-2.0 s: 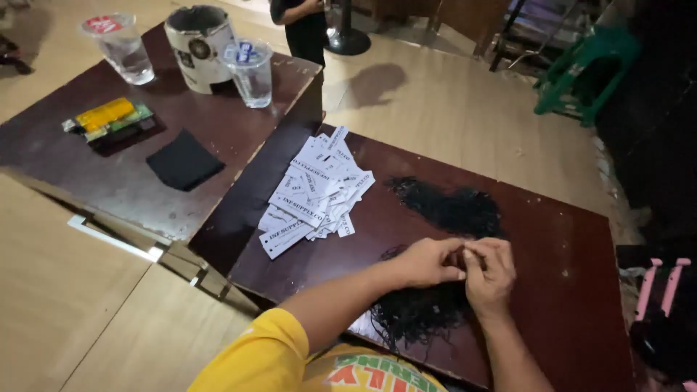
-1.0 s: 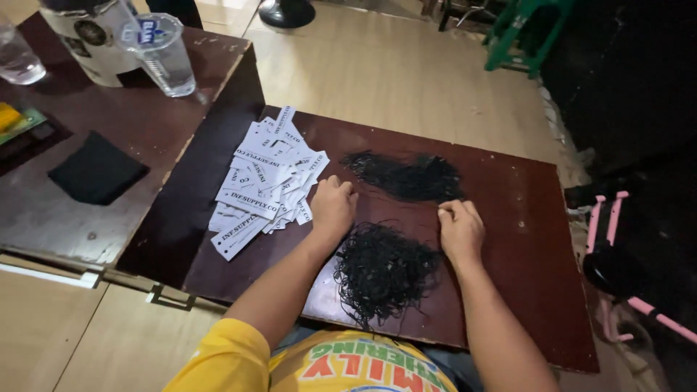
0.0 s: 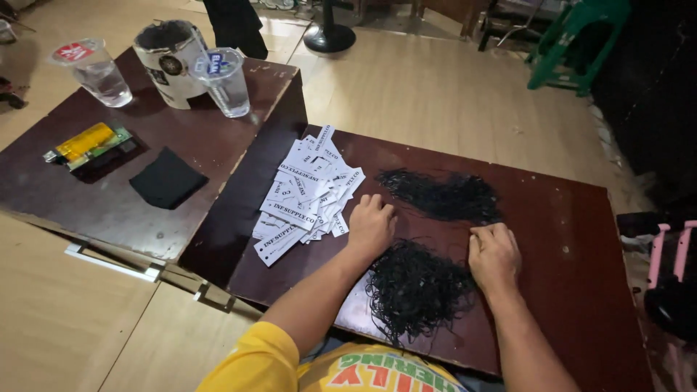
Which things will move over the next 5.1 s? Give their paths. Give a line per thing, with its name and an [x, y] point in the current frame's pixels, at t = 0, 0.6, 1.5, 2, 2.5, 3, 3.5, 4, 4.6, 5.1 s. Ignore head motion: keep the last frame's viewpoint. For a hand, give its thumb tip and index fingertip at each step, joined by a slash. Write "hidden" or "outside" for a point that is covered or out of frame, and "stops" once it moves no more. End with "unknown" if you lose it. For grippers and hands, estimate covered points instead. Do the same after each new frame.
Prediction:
tangled pile of black tag strings: [418, 290] [418, 290] [418, 290] [412, 291] [416, 294] [417, 287] [410, 301] [410, 301] [412, 295] [403, 295]
single black tag string: hidden hidden hidden hidden hidden hidden [470, 250] [483, 245] [471, 239] [482, 251]
left hand: [396, 220]/[388, 216] [398, 219]/[396, 203] [403, 230]/[407, 220] [411, 239]/[401, 235] [421, 261]/[418, 252] [420, 239]/[416, 235] [444, 262]/[444, 263] [429, 250]/[427, 244] [428, 257]/[429, 250] [443, 272]/[461, 258]
right hand: [473, 238]/[473, 232] [481, 237]/[480, 228] [462, 243]/[458, 237] [437, 265]/[434, 261] [457, 265]/[456, 261] [464, 254]/[458, 249] [500, 232]/[498, 223] [537, 232]/[539, 224] [515, 231]/[513, 225] [517, 234]/[517, 228]

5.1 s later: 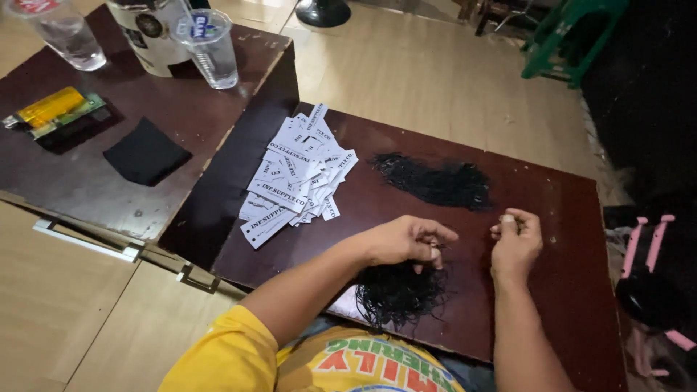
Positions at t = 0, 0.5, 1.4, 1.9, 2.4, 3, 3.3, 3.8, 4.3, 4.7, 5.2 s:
single black tag string: [475, 236] [478, 229] [477, 220] [465, 221] [474, 213] [461, 234] [436, 219] [426, 210] [428, 213] stops
left hand: [436, 257]/[454, 243] [463, 242]/[462, 247] [444, 245]/[462, 219] [446, 243]/[450, 192] [429, 212]/[428, 212] [460, 242]/[462, 240] [403, 209]/[394, 208] [390, 193]/[387, 194] [384, 199]/[378, 190] [381, 205]/[379, 201] [389, 211]/[384, 194]
right hand: [509, 220]/[510, 214] [496, 218]/[494, 215] [507, 220]/[507, 217] [485, 220]/[485, 213] [530, 217]/[531, 212] [469, 223]/[468, 221] [477, 222]/[473, 218] [470, 226]/[465, 221] [475, 224]/[475, 218] [488, 230]/[477, 220] [488, 229]/[475, 221]

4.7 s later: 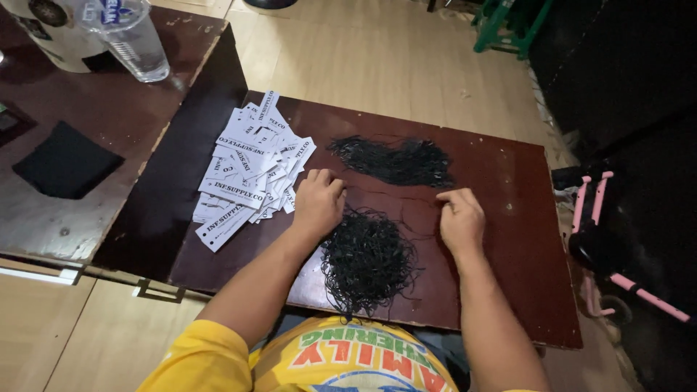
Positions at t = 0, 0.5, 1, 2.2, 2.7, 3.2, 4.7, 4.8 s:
tangled pile of black tag strings: [367, 259] [367, 259] [367, 259] [367, 259] [369, 251] [377, 249] [373, 235] [372, 236]
left hand: [344, 192]/[342, 188] [352, 198]/[346, 180] [356, 198]/[348, 178] [359, 193]/[364, 178] [374, 221]/[382, 203] [382, 282]/[394, 230] [372, 218]/[379, 196] [380, 228]/[387, 208]
right hand: [449, 206]/[439, 198] [449, 206]/[436, 199] [445, 207]/[436, 200] [417, 209]/[410, 201] [409, 221]/[407, 217] [406, 221]/[405, 219] [393, 230]/[390, 228] [385, 234]/[384, 234]

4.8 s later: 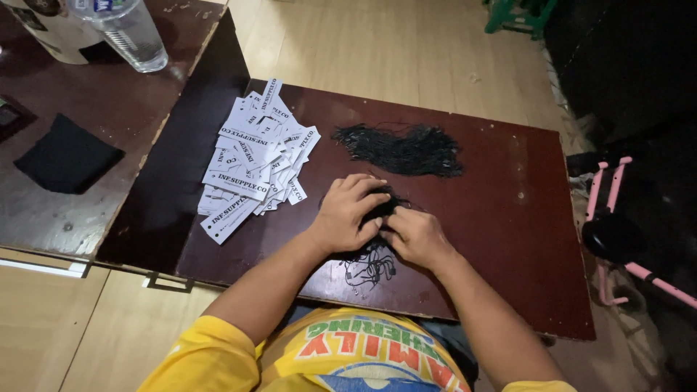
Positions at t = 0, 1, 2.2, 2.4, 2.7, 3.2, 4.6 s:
tangled pile of black tag strings: [372, 229] [376, 244] [377, 250] stops
single black tag string: hidden [413, 208] [437, 194] [440, 195] [435, 185] [437, 191] [401, 182]
left hand: [382, 220]/[390, 199] [397, 248]/[397, 207] [413, 199]/[422, 205] [403, 205]/[412, 209] [393, 185]/[399, 188] [411, 198]/[416, 200] [358, 184]/[357, 170]
right hand: [387, 226]/[387, 226] [420, 196]/[417, 194] [457, 182]/[457, 181] [477, 180]/[476, 179] [480, 180]/[477, 178] [463, 181]/[461, 181] [453, 198]/[443, 191]

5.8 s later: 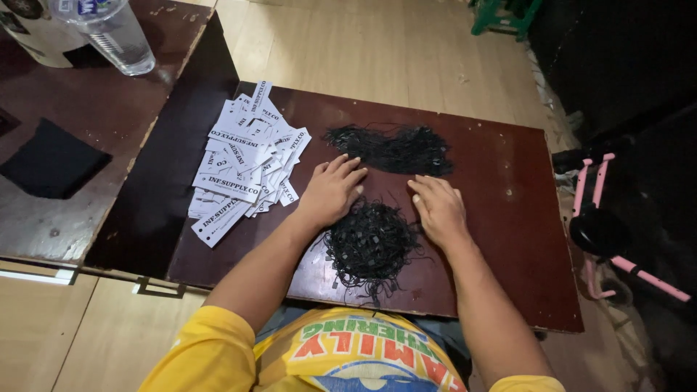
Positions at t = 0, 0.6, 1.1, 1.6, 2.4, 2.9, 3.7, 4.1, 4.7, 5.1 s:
left hand: [361, 189]/[366, 171] [374, 241]/[367, 217] [382, 218]/[372, 220] [382, 219]/[373, 218] [382, 214]/[377, 206] [377, 212]/[380, 206] [384, 217]/[392, 202] [381, 214]/[382, 203] [372, 223]/[375, 210] [365, 207]/[370, 194]
right hand: [416, 197]/[410, 183] [406, 205]/[404, 203] [383, 221]/[382, 212] [392, 211]/[389, 216] [397, 208]/[390, 207] [395, 208]/[393, 202] [385, 217]/[387, 212] [398, 209]/[398, 210] [383, 225]/[385, 223] [394, 214]/[389, 207]

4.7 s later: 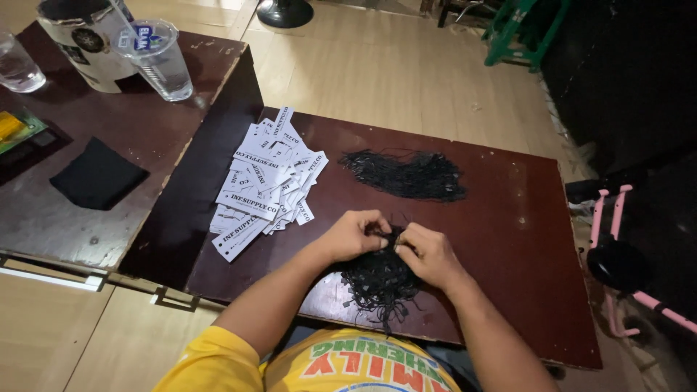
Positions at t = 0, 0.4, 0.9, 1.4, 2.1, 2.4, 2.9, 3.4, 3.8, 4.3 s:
single black tag string: hidden hidden hidden hidden hidden [417, 232] [407, 200] [419, 215] [404, 204] [402, 196]
left hand: [385, 243]/[388, 231] [379, 227]/[384, 215] [392, 236]/[386, 234] [398, 251]/[388, 241] [411, 260]/[412, 208] [404, 238]/[404, 240] [360, 192]/[361, 191] [395, 228]/[390, 230] [362, 196]/[353, 197] [340, 191]/[347, 184]
right hand: [395, 245]/[398, 244] [406, 236]/[402, 228] [404, 244]/[399, 243] [411, 232]/[409, 230] [404, 235]/[403, 233] [430, 218]/[429, 216] [455, 209]/[455, 202] [441, 214]/[439, 211] [450, 217]/[450, 211] [461, 213]/[458, 206]

